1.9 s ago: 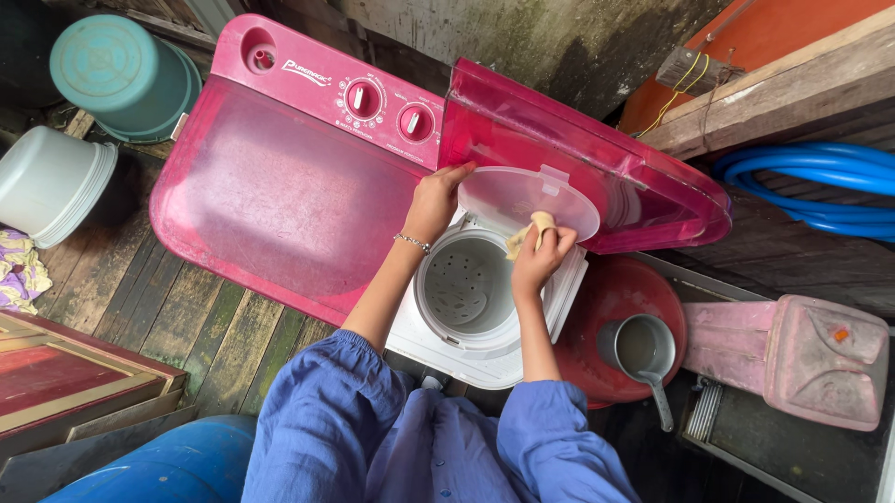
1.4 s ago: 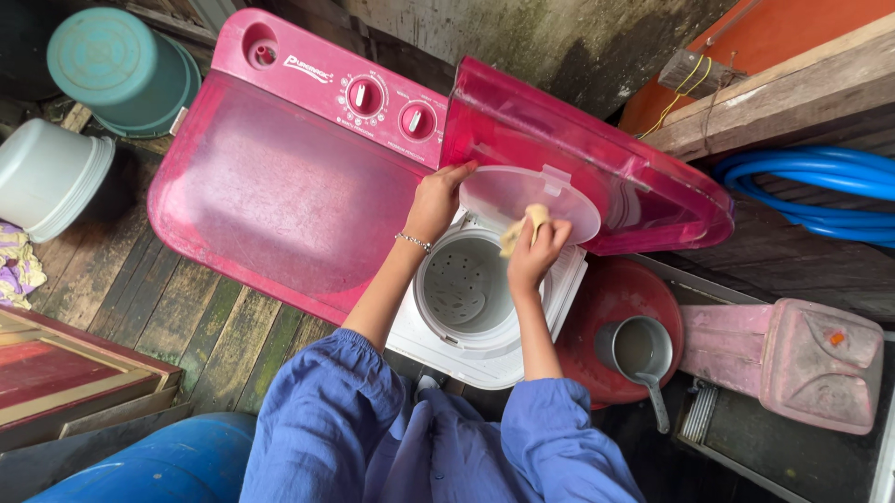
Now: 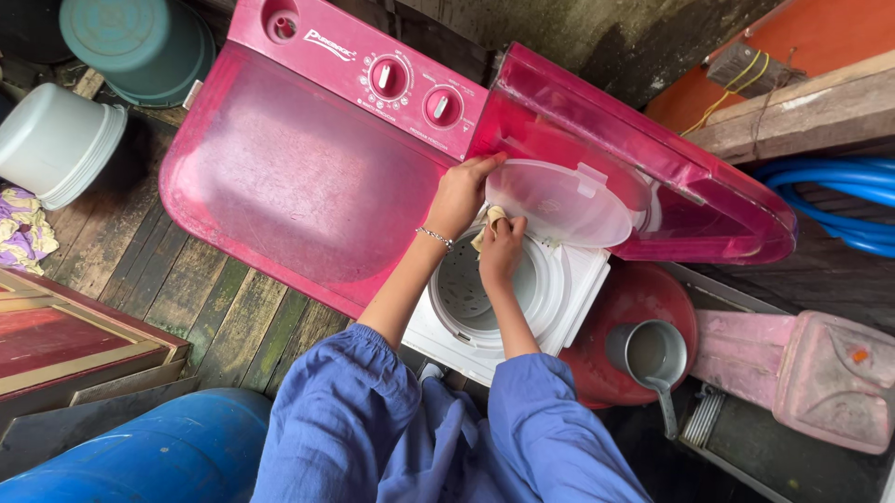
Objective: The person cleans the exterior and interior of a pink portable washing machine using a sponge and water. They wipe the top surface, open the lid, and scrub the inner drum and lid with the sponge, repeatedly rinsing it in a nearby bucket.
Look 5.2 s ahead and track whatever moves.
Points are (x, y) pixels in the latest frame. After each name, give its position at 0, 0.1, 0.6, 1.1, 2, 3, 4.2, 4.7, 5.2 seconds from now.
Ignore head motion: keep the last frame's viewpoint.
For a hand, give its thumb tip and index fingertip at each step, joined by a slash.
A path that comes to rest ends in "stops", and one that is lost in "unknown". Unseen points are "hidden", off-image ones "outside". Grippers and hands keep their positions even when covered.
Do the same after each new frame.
yellow cleaning cloth: (491, 224) (504, 230) (540, 249) (482, 229) (578, 302) (583, 408) (616, 348) (636, 361) (629, 367)
left hand: (477, 183)/(504, 155) (477, 181)/(506, 155) (483, 180)/(511, 156) (479, 181)/(506, 157) (486, 177)/(510, 156) (534, 366)/(540, 360) (610, 356)/(612, 352) (637, 344)/(632, 351) (634, 354)/(634, 342)
right hand: (488, 226)/(495, 221) (502, 230)/(510, 227) (539, 248)/(548, 245) (477, 228)/(485, 230) (599, 291)/(596, 277) (602, 400)/(599, 383) (623, 347)/(613, 353) (641, 354)/(640, 350) (633, 359)/(626, 348)

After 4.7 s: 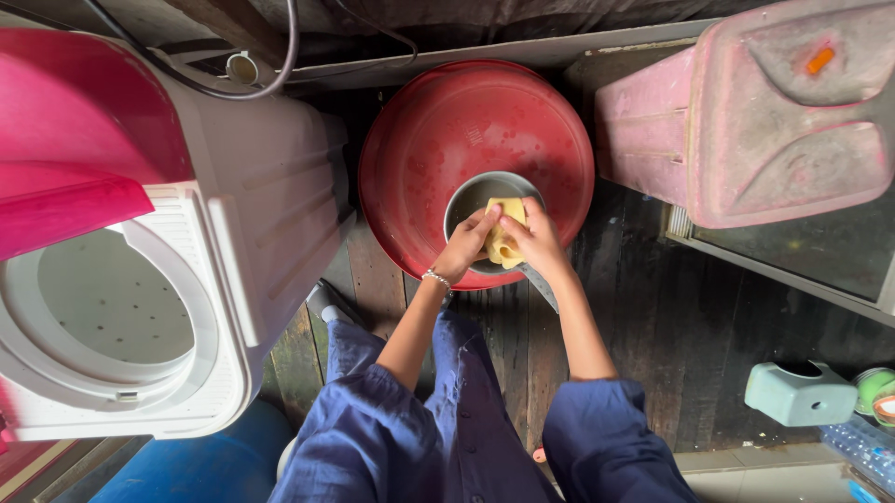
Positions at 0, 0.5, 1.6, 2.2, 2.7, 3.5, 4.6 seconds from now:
yellow cleaning cloth: (505, 231) (506, 238) (503, 234) (514, 233) (504, 229) (514, 226) (504, 276)
left hand: (493, 210)/(504, 214) (499, 222)/(501, 201) (497, 228)/(488, 220) (500, 230)/(491, 216) (503, 241)/(488, 238) (508, 237)/(498, 224) (491, 275)/(488, 265)
right hand: (505, 220)/(507, 212) (507, 225)/(503, 209) (500, 235)/(499, 212) (503, 232)/(502, 237) (512, 233)/(511, 221) (517, 234)/(516, 217) (512, 271)/(507, 253)

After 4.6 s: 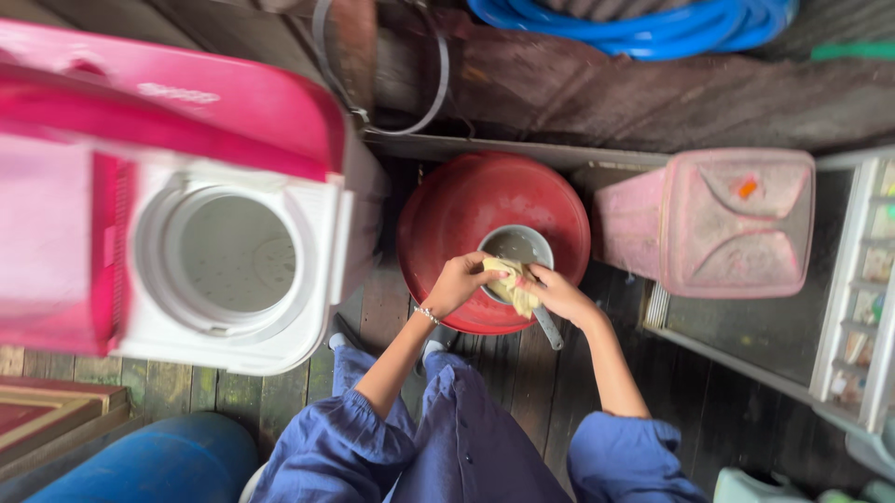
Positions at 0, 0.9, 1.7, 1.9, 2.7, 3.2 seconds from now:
yellow cleaning cloth: (512, 282) (340, 326) (259, 247) (224, 203) (232, 234) (230, 256)
left hand: (504, 274)/(500, 269) (308, 303)/(314, 289) (191, 285)/(193, 270) (178, 292)/(183, 278) (187, 298)/(183, 271) (179, 301)/(179, 291)
right hand: (519, 280)/(514, 269) (376, 306)/(373, 305) (232, 241)/(253, 227) (205, 209)/(225, 186) (220, 241)/(229, 226) (223, 268)/(222, 247)

